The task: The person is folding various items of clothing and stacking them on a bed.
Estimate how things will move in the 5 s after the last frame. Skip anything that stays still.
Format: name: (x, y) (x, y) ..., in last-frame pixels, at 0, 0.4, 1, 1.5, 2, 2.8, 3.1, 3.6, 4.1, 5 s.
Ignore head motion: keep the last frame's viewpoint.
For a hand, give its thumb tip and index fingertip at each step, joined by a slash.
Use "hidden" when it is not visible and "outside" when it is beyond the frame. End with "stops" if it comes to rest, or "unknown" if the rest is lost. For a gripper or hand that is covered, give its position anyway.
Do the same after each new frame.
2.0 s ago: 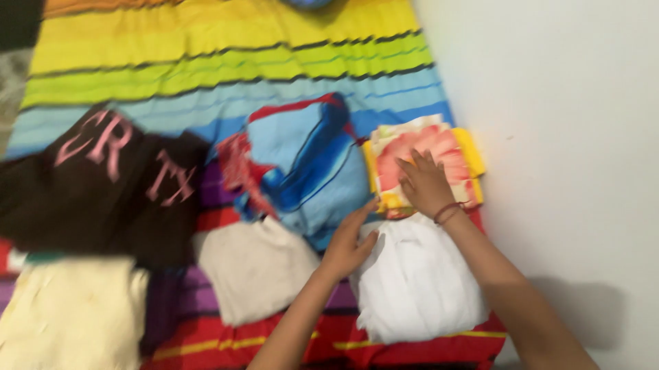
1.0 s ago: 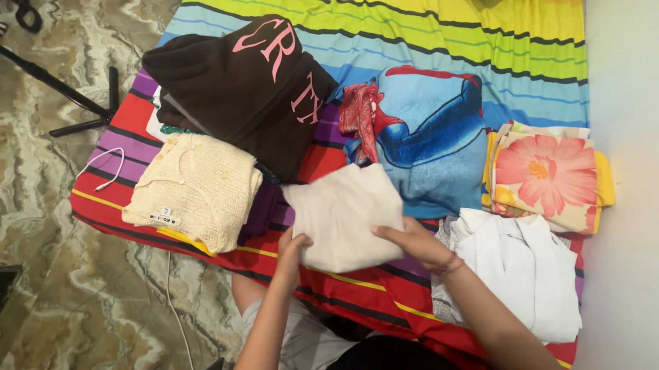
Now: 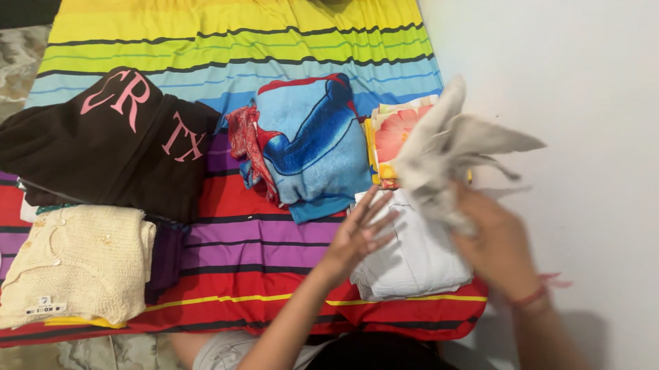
beige folded garment: (448, 149) (398, 216) (392, 226) (376, 227) (293, 254) (294, 255) (292, 258) (287, 248) (293, 242) (293, 242)
left hand: (374, 232)/(375, 186) (363, 238)/(371, 236) (391, 237)/(373, 229) (334, 223)/(349, 208) (257, 259)/(239, 238) (264, 259)/(249, 242) (251, 272)/(234, 236) (253, 285)/(264, 261) (255, 294)/(251, 254) (200, 321)/(195, 299)
right hand: (455, 228)/(450, 190) (367, 275)/(357, 246) (401, 194)/(409, 173) (419, 194)/(401, 191) (319, 253)/(344, 231) (331, 242)/(348, 232) (341, 249)/(353, 251) (323, 234)/(337, 224) (289, 257)/(289, 225) (160, 242)/(140, 232)

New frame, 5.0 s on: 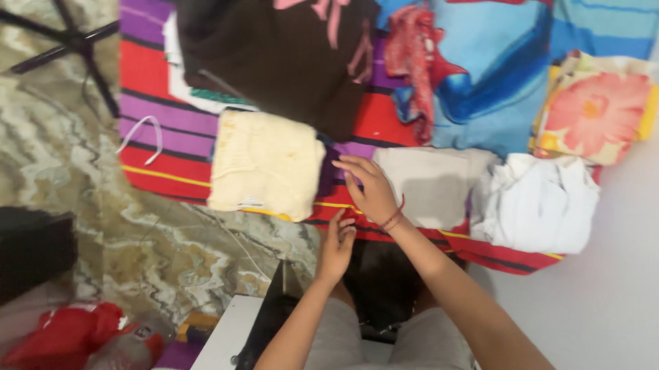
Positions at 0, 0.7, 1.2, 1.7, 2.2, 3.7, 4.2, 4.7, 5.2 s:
cream knitted top: (266, 164) (256, 176) (272, 176) (306, 184) (381, 209) (277, 176) (266, 179) (271, 187) (408, 173)
left hand: (352, 231)/(343, 210) (265, 210)/(258, 197) (269, 218)/(257, 224) (279, 204)/(309, 189) (370, 238)/(361, 219) (249, 187)/(237, 180) (231, 186)/(232, 185) (266, 204)/(244, 184) (392, 178)/(362, 165)
right hand: (346, 174)/(332, 163) (271, 162)/(266, 142) (281, 176)/(284, 138) (323, 190)/(328, 170) (493, 207)/(426, 193) (299, 167)/(310, 151) (271, 178)/(289, 166) (292, 175)/(295, 167) (438, 189)/(431, 170)

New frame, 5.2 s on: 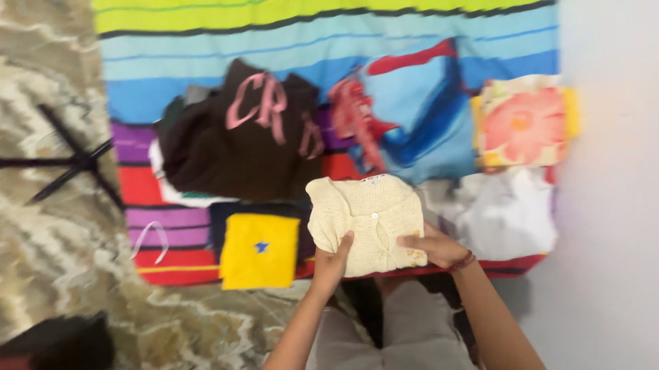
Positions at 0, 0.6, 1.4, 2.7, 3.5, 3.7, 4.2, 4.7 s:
cream knitted top: (367, 224) (493, 171) (511, 157) (496, 48) stops
left hand: (353, 233)/(331, 223) (474, 187)/(446, 168) (485, 178)/(470, 154) (486, 112)/(478, 91) (486, 129)/(487, 99) (467, 149)/(463, 117) (324, 233)/(308, 206) (251, 276)/(220, 265)
right hand: (390, 235)/(386, 216) (522, 188)/(515, 170) (543, 177)/(535, 163) (533, 55)/(536, 38) (516, 92)/(510, 78) (488, 126)/(478, 114) (347, 210)/(336, 195) (273, 233)/(265, 207)

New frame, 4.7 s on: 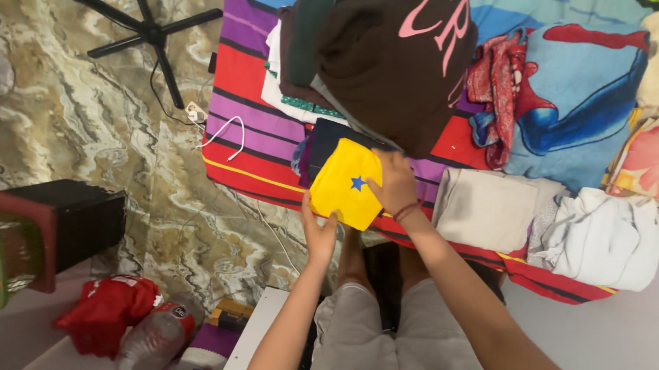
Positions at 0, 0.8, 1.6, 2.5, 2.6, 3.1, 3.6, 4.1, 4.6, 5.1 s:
yellow cloth with blue stars: (347, 185) (471, 213) (591, 228) (596, 230) (607, 230) (641, 259) (611, 246) outside outside outside
left hand: (333, 214)/(304, 191) (405, 189)/(448, 191) (584, 208)/(580, 203) (529, 216)/(514, 203) (538, 212)/(520, 200) (614, 238)/(589, 233) (633, 245)/(602, 231) outside/(651, 240) outside (623, 212)/(615, 187)
right hand: (368, 180)/(373, 150) (510, 201)/(500, 178) (591, 251)/(578, 218) outside outside outside outside outside outside (638, 172)/outside

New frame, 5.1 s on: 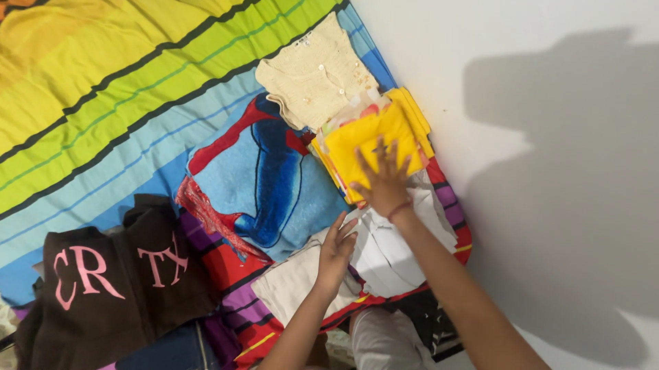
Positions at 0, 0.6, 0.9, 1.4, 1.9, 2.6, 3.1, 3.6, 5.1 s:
dark denim garment with buckle and zipper: (165, 351) (165, 351) (165, 351) (165, 351) (165, 351) (165, 351) (177, 347) (166, 331) (246, 335)
left hand: (353, 236)/(342, 211) (341, 243)/(335, 219) (348, 242)/(340, 216) (287, 289)/(276, 263) outside outside outside outside (235, 348)/(227, 338)
right hand: (350, 182)/(355, 148) (339, 158)/(354, 119) (346, 168)/(364, 127) (285, 284)/(277, 257) (206, 349)/(198, 329) outside (173, 335)/(187, 335) (192, 341)/(195, 331) (289, 331)/(275, 317)

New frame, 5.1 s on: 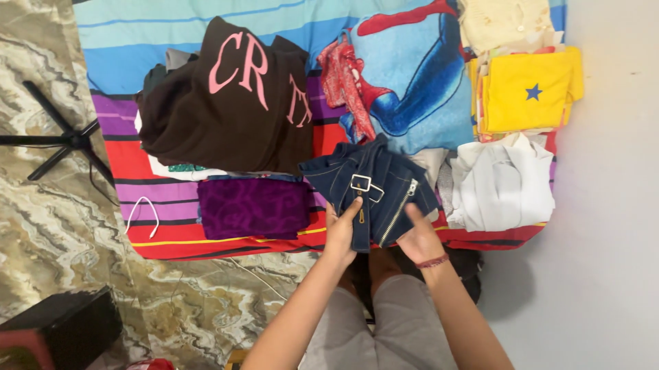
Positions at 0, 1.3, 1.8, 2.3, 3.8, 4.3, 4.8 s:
dark denim garment with buckle and zipper: (371, 190) (411, 203) (409, 203) (417, 176) (548, 8) (519, 3) (522, 4)
left hand: (363, 193)/(348, 187) (384, 199)/(373, 189) (383, 198)/(365, 187) (394, 174)/(378, 170) (445, 118)/(439, 115) (464, 106)/(453, 107) (464, 107)/(458, 110)
right hand: (410, 203)/(393, 190) (433, 183)/(428, 170) (444, 176)/(433, 173) (498, 196)/(461, 177) (560, 22)/(564, 6) (532, 12)/(535, 26) (477, 46)/(500, 13)

